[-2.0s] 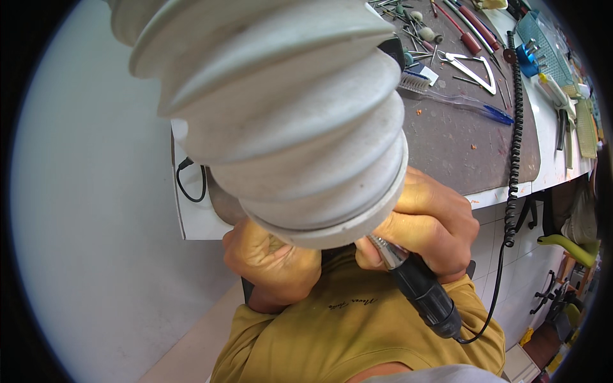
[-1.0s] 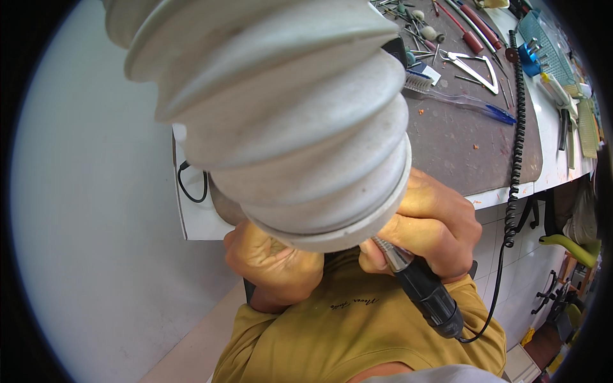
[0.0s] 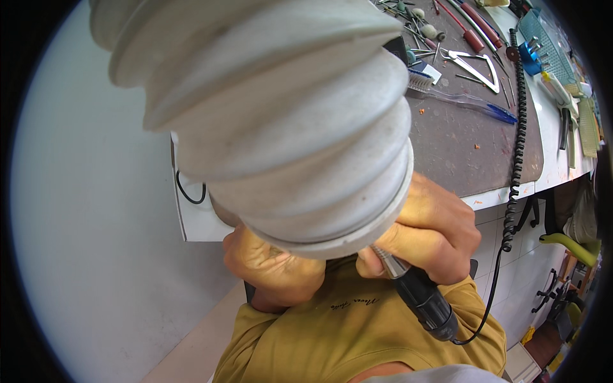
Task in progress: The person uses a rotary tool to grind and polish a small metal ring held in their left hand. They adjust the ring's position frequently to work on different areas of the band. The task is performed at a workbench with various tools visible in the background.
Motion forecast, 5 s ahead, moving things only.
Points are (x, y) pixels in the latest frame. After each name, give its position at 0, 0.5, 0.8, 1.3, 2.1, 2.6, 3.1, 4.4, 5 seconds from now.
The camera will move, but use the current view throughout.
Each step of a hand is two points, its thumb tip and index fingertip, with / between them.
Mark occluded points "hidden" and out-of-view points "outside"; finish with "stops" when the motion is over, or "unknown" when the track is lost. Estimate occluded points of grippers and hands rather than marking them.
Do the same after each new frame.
black and silver rotary handpiece: (416, 288) (416, 291) (416, 288) (415, 287) (417, 285) (417, 285) (419, 283) (419, 283) (451, 271)
right hand: (338, 245)/(366, 221) (338, 240)/(368, 222) (340, 239)/(370, 221) (338, 241)/(366, 221) (337, 244)/(369, 219) (338, 243)/(367, 219) (340, 241)/(369, 216) (341, 239)/(369, 217) (367, 223)/(393, 191)

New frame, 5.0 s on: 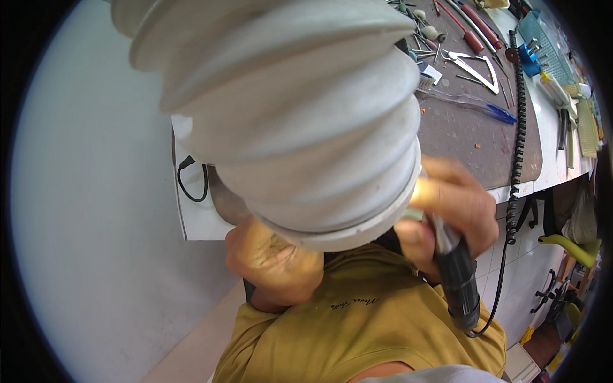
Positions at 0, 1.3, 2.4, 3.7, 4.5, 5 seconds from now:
black and silver rotary handpiece: (455, 268) (449, 281) (430, 283) (427, 280) (429, 277) (424, 280)
left hand: (307, 206)/(295, 212) (325, 195)/(325, 158) (327, 194)/(327, 168) (333, 207)/(317, 165) (329, 205)/(314, 164) (326, 206)/(312, 165)
right hand: (370, 221)/(396, 189) (390, 237)/(412, 211) (365, 234)/(386, 220) (364, 233)/(381, 218) stops

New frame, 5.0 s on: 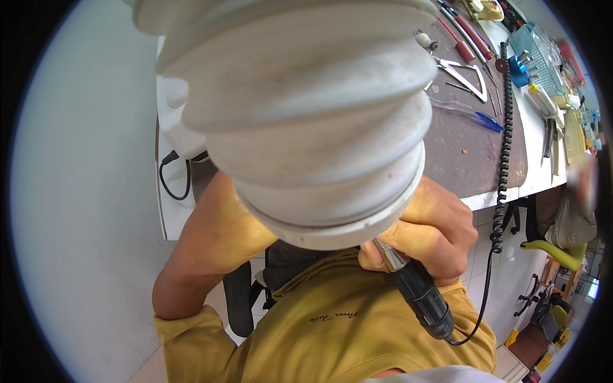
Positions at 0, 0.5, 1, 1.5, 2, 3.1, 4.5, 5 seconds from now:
black and silver rotary handpiece: (413, 282) (414, 280) (430, 280) (424, 282) (423, 281) (429, 279) (422, 281) (422, 282)
left hand: (311, 209)/(296, 167) (295, 190)/(297, 170) (294, 204)/(295, 176) (296, 200)/(295, 177) (296, 197)/(295, 176) (290, 204)/(291, 177) stops
right hand: (348, 236)/(369, 216) (350, 231)/(369, 215) (359, 231)/(382, 217) (353, 237)/(373, 215) (354, 236)/(373, 215) (358, 234)/(377, 216) (352, 238)/(371, 215) (351, 238)/(375, 218)

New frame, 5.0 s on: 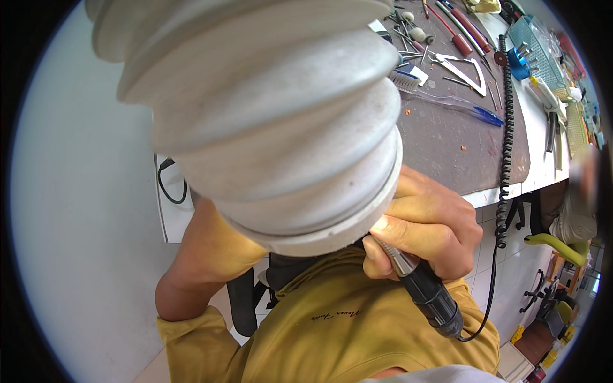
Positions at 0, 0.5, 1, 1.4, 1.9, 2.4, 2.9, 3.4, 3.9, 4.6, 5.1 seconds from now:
black and silver rotary handpiece: (420, 282) (423, 286) (423, 283) (422, 284) (427, 282) (433, 284) (430, 279) (424, 281) (425, 281) (425, 281) (431, 284)
left hand: (285, 203)/(287, 179) (282, 208)/(287, 180) (284, 211)/(289, 182) (286, 211)/(290, 184) (287, 210)/(293, 184) (292, 206)/(302, 181) (302, 201)/(306, 175) (306, 205)/(307, 179) (307, 205)/(307, 180) (303, 202)/(302, 181) (299, 204)/(301, 182)
right hand: (347, 238)/(370, 218) (345, 234)/(372, 217) (345, 238)/(374, 217) (346, 239)/(376, 215) (354, 240)/(373, 218) (358, 236)/(381, 225) (360, 231)/(382, 215) (354, 236)/(372, 217) (353, 238)/(372, 216) (353, 238)/(372, 215) (354, 237)/(376, 223)

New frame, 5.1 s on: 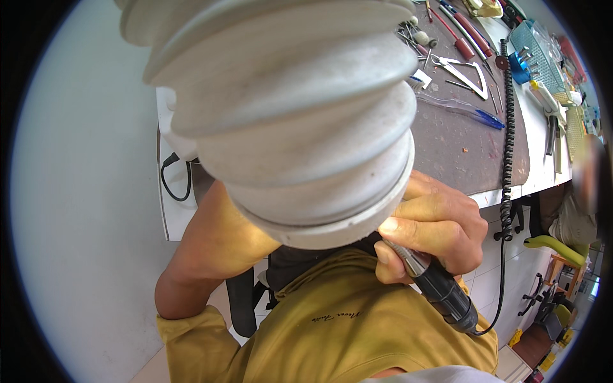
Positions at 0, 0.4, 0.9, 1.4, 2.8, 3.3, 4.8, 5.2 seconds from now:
left hand: (304, 203)/(305, 181) (304, 206)/(307, 183) (306, 210)/(308, 186) (312, 207)/(312, 184) (346, 207)/(343, 187) (340, 209)/(339, 190) (341, 210)/(334, 195) (333, 208)/(327, 192)

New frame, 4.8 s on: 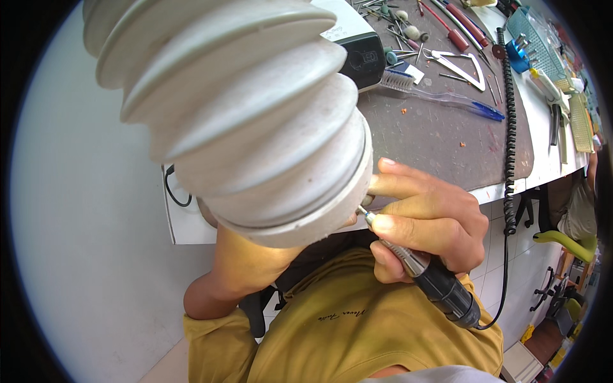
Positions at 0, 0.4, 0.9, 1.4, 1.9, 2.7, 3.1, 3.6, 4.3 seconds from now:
left hand: (336, 212)/(328, 197) (328, 210)/(321, 195) (317, 210)/(312, 198) (313, 211)/(306, 199) (314, 210)/(307, 197) (320, 212)/(318, 196) (319, 214)/(317, 198) (311, 209)/(308, 193) (308, 209)/(302, 193)
right hand: (358, 236)/(373, 219) (355, 235)/(371, 220) (355, 234)/(370, 218) (353, 240)/(373, 214) (350, 247)/(372, 215) (354, 249)/(374, 215) (356, 250)/(376, 216) (365, 245)/(390, 208) (357, 252)/(380, 216)

